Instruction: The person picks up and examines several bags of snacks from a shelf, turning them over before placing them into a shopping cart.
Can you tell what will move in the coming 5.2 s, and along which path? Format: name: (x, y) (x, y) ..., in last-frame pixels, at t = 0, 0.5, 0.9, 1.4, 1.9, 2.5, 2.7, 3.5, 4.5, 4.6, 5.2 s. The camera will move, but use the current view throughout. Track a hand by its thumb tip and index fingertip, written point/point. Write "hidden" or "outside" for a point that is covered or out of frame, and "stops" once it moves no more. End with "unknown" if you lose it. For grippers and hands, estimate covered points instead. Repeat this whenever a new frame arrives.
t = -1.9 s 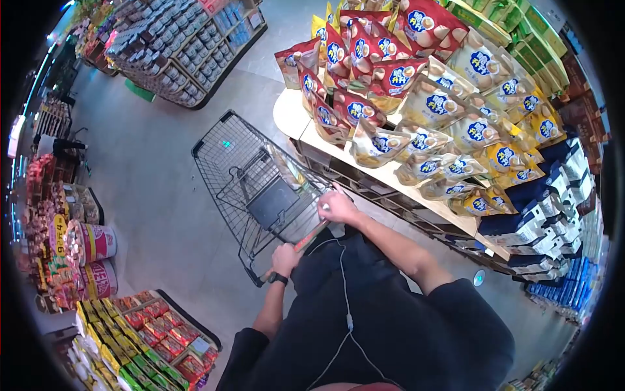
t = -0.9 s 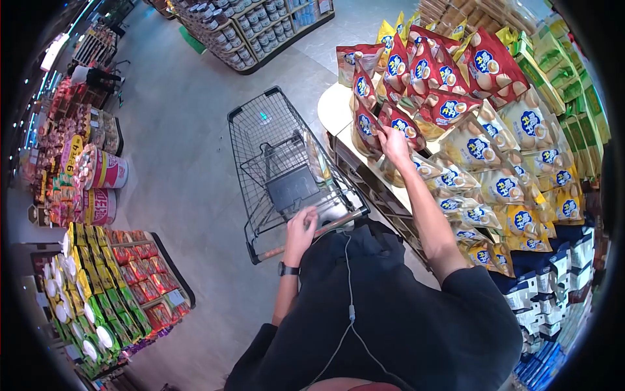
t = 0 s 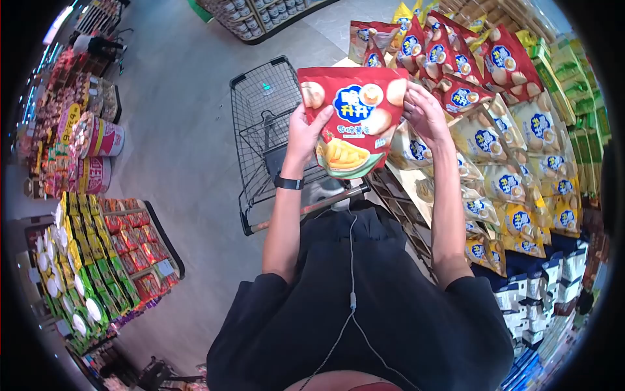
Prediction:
red snack bag: (352, 119) (269, 125) (247, 153) (236, 159) (244, 167) stops
red snack bag: (408, 109) (408, 109) (408, 109) (408, 109) (408, 109) (408, 109) (408, 109) (404, 109) (358, 97) (350, 102) (299, 102)
left hand: (329, 107)/(327, 97) (245, 131)/(243, 125) (239, 164)/(234, 161) (231, 167)/(226, 166) (240, 177)/(238, 176) (238, 189)/(229, 191) (236, 194)/(228, 194) (294, 173)/(284, 162) (359, 131)/(321, 85) (345, 116)/(331, 98) (294, 114)/(292, 111)
right hand: (413, 93)/(402, 85) (394, 135)/(385, 134) (387, 147)/(379, 146) (393, 161)/(386, 161) (395, 173)/(389, 173) (395, 175)/(390, 173) (431, 155)/(426, 154) (424, 115)/(424, 115) (405, 72)/(396, 57) (390, 70)/(385, 61) (394, 103)/(392, 94)

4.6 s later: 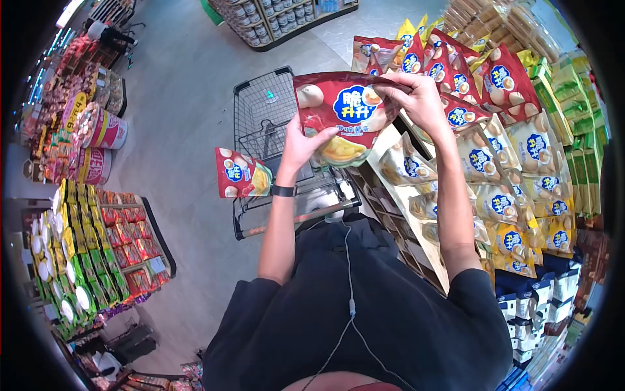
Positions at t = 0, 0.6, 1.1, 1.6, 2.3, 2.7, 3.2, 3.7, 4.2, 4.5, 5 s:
red snack bag: (346, 117) (295, 114) (262, 125) (237, 165) (254, 170) (253, 171) (249, 173) stops
red snack bag: (461, 115) (461, 115) (461, 115) (461, 115) (461, 115) (461, 115) (461, 115) (461, 115) (461, 115) (441, 114) (399, 113)
left hand: (337, 131)/(325, 112) (289, 126)/(288, 123) (266, 140)/(258, 135) (243, 172)/(237, 172) (253, 180)/(251, 182) (242, 180)/(244, 186) (250, 187)/(248, 187) (263, 194)/(265, 193) (305, 185)/(309, 179) (297, 187)/(301, 182) (316, 174)/(318, 167)
right hand: (382, 88)/(379, 79) (387, 120)/(386, 112) (377, 182)/(376, 177) (372, 201)/(375, 195) (373, 207)/(376, 201) (371, 209)/(375, 202) (371, 210)/(375, 203) (407, 176)/(402, 170) (452, 111)/(461, 89) (446, 110)/(450, 104) (416, 106)/(415, 96)

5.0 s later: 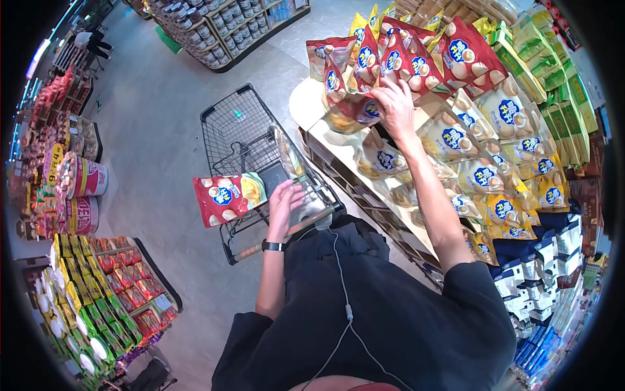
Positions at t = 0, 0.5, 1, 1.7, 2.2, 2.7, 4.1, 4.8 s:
red snack bag: (359, 111) (305, 165) (276, 158) (232, 166) (228, 174) (227, 173) (207, 191) (250, 185)
left hand: (291, 188)/(292, 180) (301, 155)/(290, 139) (260, 157)/(253, 149) (219, 183)/(221, 174) (215, 194)/(215, 185) (214, 192)/(215, 183) (191, 208)/(195, 199) (245, 202)/(245, 203)
right hand: (375, 100)/(372, 91) (311, 143)/(308, 126) (312, 157)/(311, 153) (349, 165)/(346, 162) (358, 200)/(357, 197) (357, 204)/(356, 200) (356, 208)/(358, 205) (363, 215)/(367, 211)

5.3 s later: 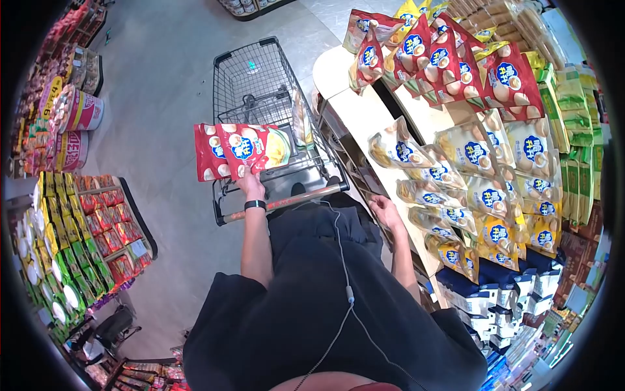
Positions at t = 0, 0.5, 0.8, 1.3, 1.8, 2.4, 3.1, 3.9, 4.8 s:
red snack bag: (253, 148) (253, 149) (253, 150) (255, 150) (261, 139) (305, 186) (452, 125) (480, 100) (483, 105)
left hand: (247, 165)/(241, 168) (246, 166)/(244, 166) (241, 167)/(241, 168) (243, 168)/(244, 166) (248, 159)/(251, 155) (280, 161)/(287, 162) (261, 136)/(262, 125) (279, 141)/(278, 130) (288, 150)/(286, 139)
right hand: (370, 203)/(374, 199) (370, 204)/(373, 201) (369, 204)/(372, 200) (361, 206)/(366, 202) (348, 201)/(353, 193) (325, 198)/(330, 177) (479, 150)/(473, 157) (506, 123)/(504, 126) (502, 116)/(495, 130)

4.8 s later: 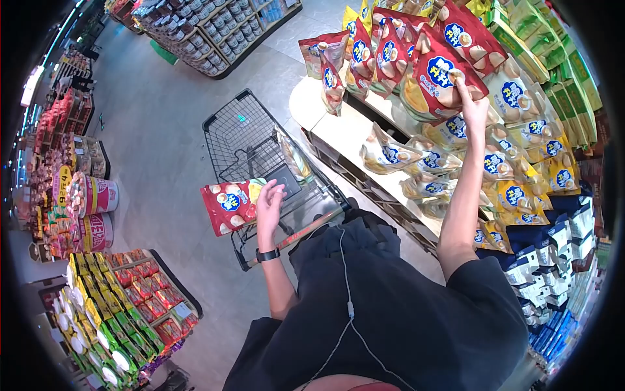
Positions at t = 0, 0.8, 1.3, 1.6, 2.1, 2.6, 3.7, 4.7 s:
red snack bag: (437, 78) (418, 91) (413, 97) (415, 96) (415, 95) (411, 99) (410, 94) (404, 98)
left hand: (278, 190)/(276, 180) (285, 198)/(280, 189) (289, 198)/(284, 190) (292, 196)/(287, 189) (296, 196)/(292, 188) (301, 197)/(296, 189) (300, 202)/(296, 194) (252, 208)/(248, 210)
right hand: (459, 79)/(460, 96) (433, 93)/(436, 96) (430, 101)/(429, 101) (431, 100)/(430, 99) (431, 100)/(431, 99) (424, 108)/(431, 107) (428, 99)/(427, 101) (433, 120)/(449, 112)

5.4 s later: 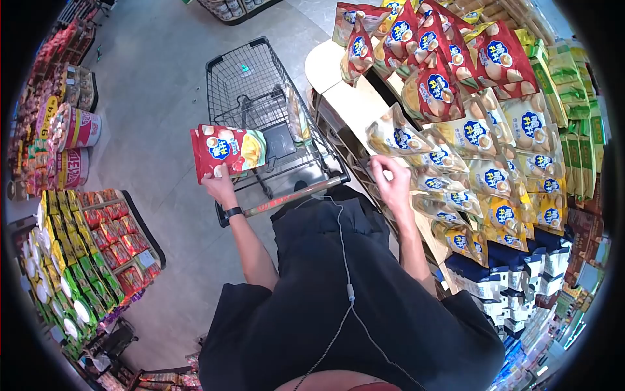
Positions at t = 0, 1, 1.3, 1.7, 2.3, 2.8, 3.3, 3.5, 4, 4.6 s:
red snack bag: (229, 151) (232, 139) (271, 147) (318, 142) (325, 134) (338, 139) (398, 76) (386, 78) (374, 80) (372, 87)
left hand: (224, 165)/(208, 175) (201, 152)/(203, 144) (226, 127)/(233, 122) (280, 107)/(288, 103) (302, 135)/(295, 118) (309, 137)/(300, 120) (237, 158)/(226, 154) (250, 163)/(240, 157) (257, 165)/(246, 158) (267, 162)/(258, 155)
right hand: (375, 164)/(374, 158) (372, 172)/(370, 167) (347, 164)/(352, 139) (340, 150)/(340, 131) (345, 154)/(347, 136) (369, 140)/(365, 136) (418, 94)/(420, 87) (405, 93)/(405, 83) (393, 86)/(392, 78) (390, 92)/(389, 83)

